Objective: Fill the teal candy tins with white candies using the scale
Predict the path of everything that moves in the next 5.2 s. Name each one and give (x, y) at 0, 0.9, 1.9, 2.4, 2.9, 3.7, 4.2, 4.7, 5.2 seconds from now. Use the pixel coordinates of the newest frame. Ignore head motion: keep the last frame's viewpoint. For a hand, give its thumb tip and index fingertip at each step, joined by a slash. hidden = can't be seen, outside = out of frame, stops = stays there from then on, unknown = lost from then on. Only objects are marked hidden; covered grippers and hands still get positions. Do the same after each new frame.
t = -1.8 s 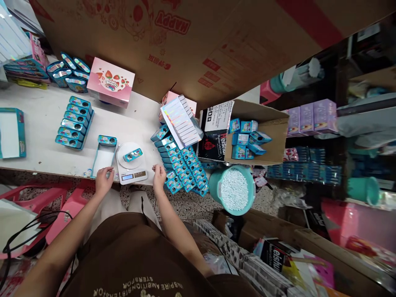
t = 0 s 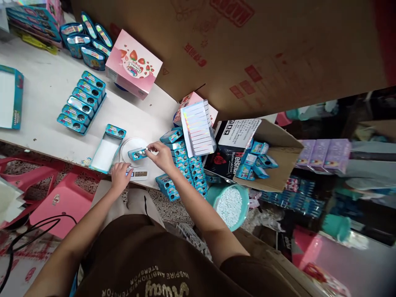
left hand: (132, 169)/(131, 165) (131, 168)/(132, 166) (132, 169)/(128, 166) (145, 159)/(138, 152) (134, 168)/(128, 161) (125, 163)/(122, 159) (117, 167)/(117, 163) (115, 165)/(115, 161) (114, 161)/(114, 158)
right hand: (147, 151)/(146, 150) (141, 157)/(138, 155) (227, 209)/(226, 207) (227, 207)/(227, 206) (237, 211)/(236, 209) (170, 166)/(167, 162) (135, 155)/(132, 152) (137, 156)/(136, 153) (146, 156)/(145, 154)

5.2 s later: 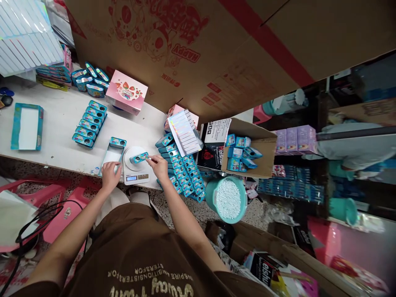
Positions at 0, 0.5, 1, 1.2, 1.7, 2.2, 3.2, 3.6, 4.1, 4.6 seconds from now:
teal candy tin: (139, 158) (139, 158) (139, 158) (139, 158) (141, 155) (116, 154) (116, 150) (118, 151) (125, 143) (120, 143)
left hand: (121, 167)/(121, 165) (121, 168)/(121, 166) (120, 169)/(120, 167) (120, 169)/(120, 167) (143, 163)/(139, 151) (117, 159)/(120, 151) (113, 145)/(104, 139) (115, 155)/(124, 152) (123, 145)/(128, 133) (149, 168)/(154, 154)
right hand: (147, 158)/(146, 157) (140, 159)/(138, 159) (138, 160)/(136, 158) (142, 159)/(140, 157) (171, 178)/(168, 176) (169, 180)/(166, 178) (155, 178)/(151, 177) (113, 176)/(114, 174) (115, 172)/(114, 176) unknown

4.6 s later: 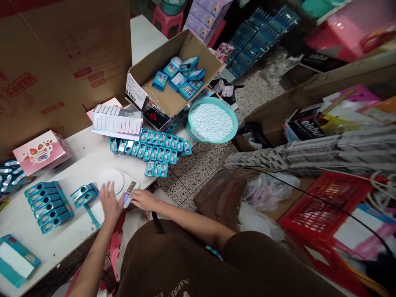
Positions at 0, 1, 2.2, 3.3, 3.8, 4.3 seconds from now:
teal candy tin: (150, 168) (145, 171) (164, 163) (109, 190) stops
left hand: (123, 193)/(113, 181) (151, 177)/(146, 162) (180, 166)/(157, 155) (113, 213)/(102, 213) (118, 229)/(113, 230) (110, 213)/(106, 212)

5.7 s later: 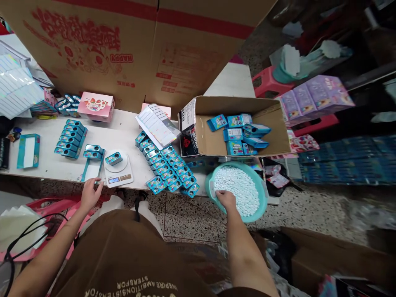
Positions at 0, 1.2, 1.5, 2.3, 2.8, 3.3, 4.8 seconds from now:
teal candy tin: (114, 158) (115, 161) (90, 167) (93, 157) (96, 154) (92, 158) (92, 158)
teal candy tin: (154, 182) (154, 182) (154, 182) (154, 182) (154, 182) (154, 179) (114, 157)
left hand: (103, 183)/(102, 181) (112, 165)/(113, 159) (85, 170)/(91, 163) (89, 160)/(91, 151) (102, 162)/(99, 146) (157, 187)/(159, 173) (117, 164)/(106, 152)
right hand: (218, 193)/(217, 194) (128, 159)/(129, 160) (131, 168)/(131, 170) (136, 175)/(134, 178) (144, 186)/(142, 186) (193, 202)/(189, 202) (211, 199)/(209, 200)

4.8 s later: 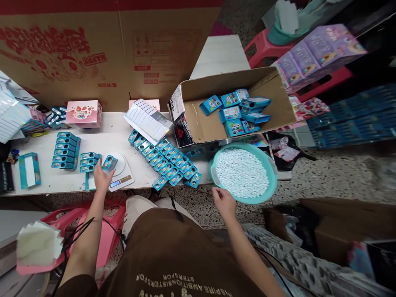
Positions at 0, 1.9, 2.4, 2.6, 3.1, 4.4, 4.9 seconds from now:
handful of white candies: hidden (254, 175) (150, 163) (122, 156) (112, 156) stops
left hand: (113, 170)/(100, 161) (109, 190)/(105, 188) (107, 180)/(100, 175) (109, 176)/(102, 168) (112, 175)/(106, 167) (104, 176)/(101, 170) (95, 185)/(94, 180)
right hand: (214, 188)/(212, 190) (259, 167)/(255, 171) (152, 149)/(153, 157) (126, 145)/(124, 151) (115, 144)/(114, 152) stops

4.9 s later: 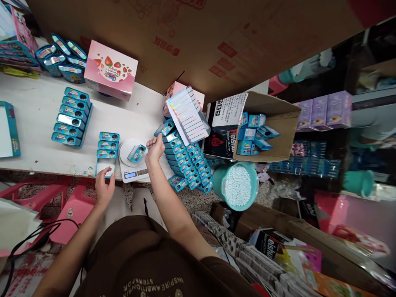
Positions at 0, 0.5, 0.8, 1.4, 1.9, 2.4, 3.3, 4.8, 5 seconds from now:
left hand: (113, 175)/(111, 168) (113, 175)/(111, 168) (113, 176)/(111, 169) (112, 177)/(110, 170) (113, 174)/(111, 167) (121, 174)/(117, 167) (136, 186)/(130, 180) (106, 179)/(105, 174) (105, 178)/(104, 174)
right hand: (163, 132)/(156, 144) (163, 136)/(150, 144) (161, 138)/(148, 145) (155, 143)/(141, 143) (205, 173)/(192, 168) (237, 195)/(238, 195) unknown

